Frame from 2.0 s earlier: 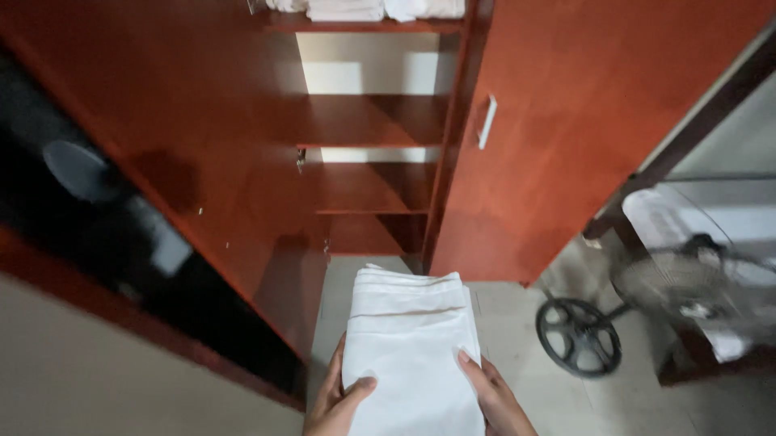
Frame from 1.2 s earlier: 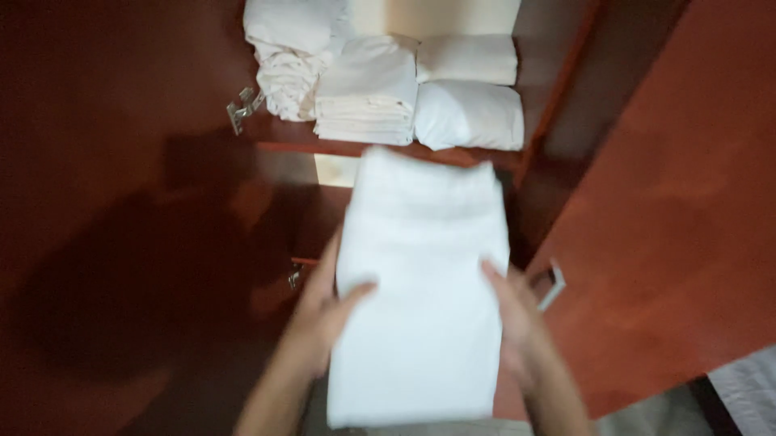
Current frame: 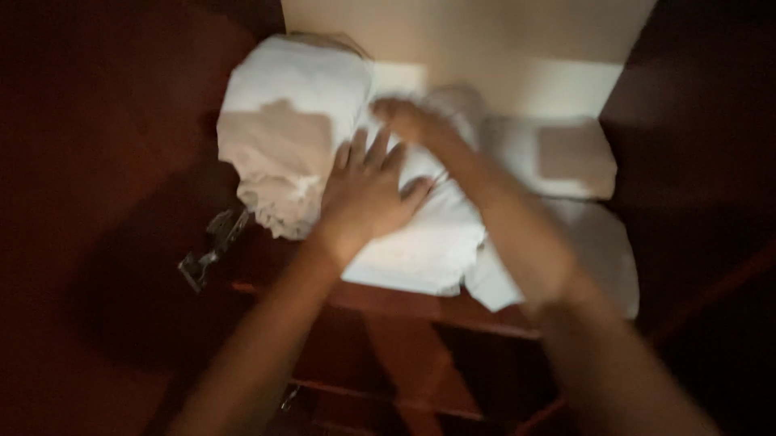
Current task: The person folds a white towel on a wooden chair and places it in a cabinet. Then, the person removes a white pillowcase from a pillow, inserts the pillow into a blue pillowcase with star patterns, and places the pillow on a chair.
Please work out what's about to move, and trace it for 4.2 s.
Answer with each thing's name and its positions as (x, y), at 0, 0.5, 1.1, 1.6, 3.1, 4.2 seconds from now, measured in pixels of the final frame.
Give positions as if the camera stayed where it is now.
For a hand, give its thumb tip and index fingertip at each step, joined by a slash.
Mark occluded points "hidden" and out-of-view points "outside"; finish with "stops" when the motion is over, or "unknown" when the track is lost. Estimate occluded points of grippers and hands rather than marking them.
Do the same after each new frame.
left hand: (432, 182)/(399, 149) (460, 193)/(418, 161) (474, 119)/(453, 120) (436, 126)/(406, 106) (476, 174)/(467, 157) (417, 222)/(389, 183)
right hand: (381, 107)/(382, 105) (421, 111)/(441, 122) (481, 108)/(483, 110) (460, 127)/(467, 102) (476, 128)/(478, 125) (374, 125)/(375, 125)

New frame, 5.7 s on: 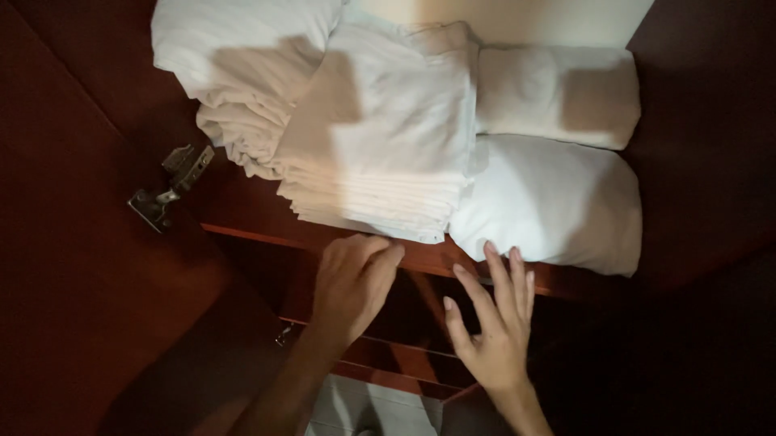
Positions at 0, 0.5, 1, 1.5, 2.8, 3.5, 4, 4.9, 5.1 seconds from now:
left hand: (396, 252)/(391, 254) (433, 247)/(415, 245) (354, 390)/(320, 336) outside outside outside outside unknown
right hand: (446, 300)/(455, 264) (431, 316)/(445, 269) (359, 404)/(353, 343) outside outside outside outside unknown

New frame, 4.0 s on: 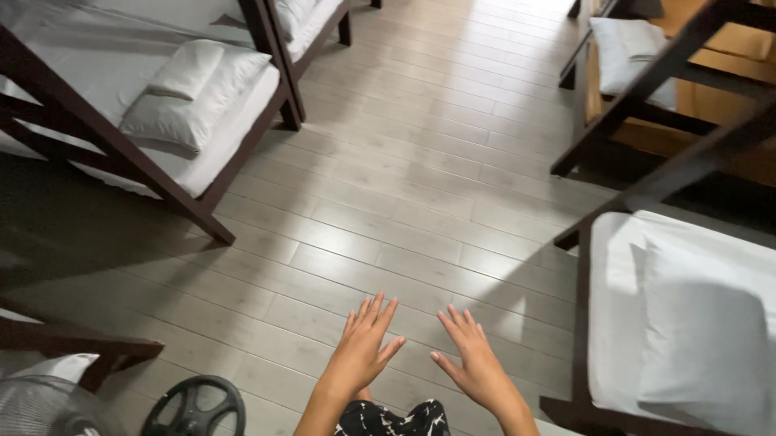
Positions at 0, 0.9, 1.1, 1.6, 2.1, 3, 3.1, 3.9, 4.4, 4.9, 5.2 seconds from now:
left hand: (402, 341)/(394, 302) (308, 243)/(296, 216) (320, 199)/(310, 175) (326, 148)/(314, 130) (315, 83)/(310, 65) (382, 12)/outside (386, 11)/outside outside outside outside outside
right hand: (432, 357)/(439, 315) (341, 234)/(343, 206) (354, 193)/(355, 168) (352, 125)/(351, 104) (344, 54)/(347, 34) outside outside outside outside outside outside

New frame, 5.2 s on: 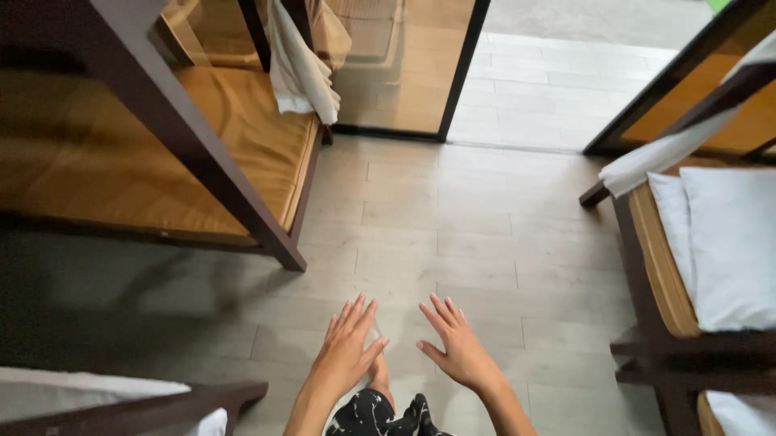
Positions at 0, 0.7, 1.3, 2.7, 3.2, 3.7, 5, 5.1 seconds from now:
pillow in white zippered pillowcase: hidden hidden hidden outside outside (430, 37) (614, 95) (608, 91)
left hand: (384, 342)/(374, 303) (375, 169)/(361, 147) (390, 31)/(375, 6) outside outside (507, 29)/(501, 37) (648, 93)/(634, 86) (642, 91)/(629, 85)
right hand: (419, 345)/(422, 306) (403, 188)/(401, 161) (413, 85)/(406, 60) (383, 12)/(366, 4) outside (399, 5)/(385, 17) unknown

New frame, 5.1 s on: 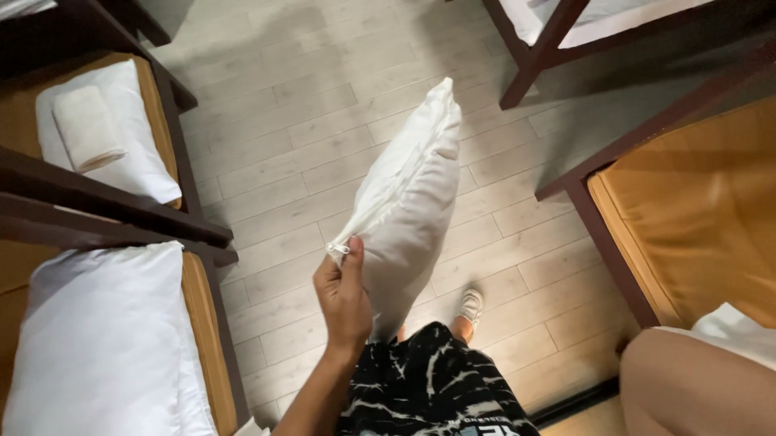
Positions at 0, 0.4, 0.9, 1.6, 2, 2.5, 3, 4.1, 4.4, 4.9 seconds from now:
pillow in white zippered pillowcase: (406, 212) (410, 203) (398, 195) (390, 172) (367, 226) (379, 308) (364, 300) (382, 295) (377, 303) (398, 285)
left hand: (357, 242)/(373, 261) (378, 239)/(390, 260) (378, 232)/(392, 254) (441, 255)/(442, 244) (436, 292)/(412, 244) (448, 300)/(443, 293) (445, 293)/(444, 293) (451, 315)/(454, 309) (456, 305)/(444, 311) (428, 283)/(425, 289)

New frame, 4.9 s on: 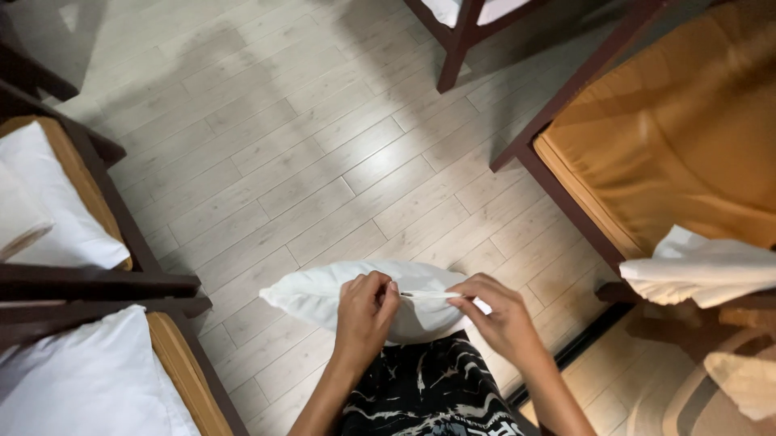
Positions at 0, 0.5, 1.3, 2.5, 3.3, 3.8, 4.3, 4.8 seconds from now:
pillow in white zippered pillowcase: (370, 297) (437, 272) (567, 224) (631, 145) (591, 156) (591, 151) (587, 195) (564, 294)
left hand: (398, 288)/(397, 294) (489, 312)/(487, 315) (560, 238)/(554, 233) (658, 170)/(642, 156) (603, 156)/(588, 153) (603, 122)/(585, 117) (597, 190)/(580, 181) (567, 271)/(566, 244)
right hand: (451, 303)/(445, 296) (486, 342)/(504, 322) (586, 274)/(617, 293) (605, 195)/(615, 202) (552, 173)/(571, 184) (567, 170)/(581, 196) (542, 211)/(549, 228) (522, 290)/(527, 318)

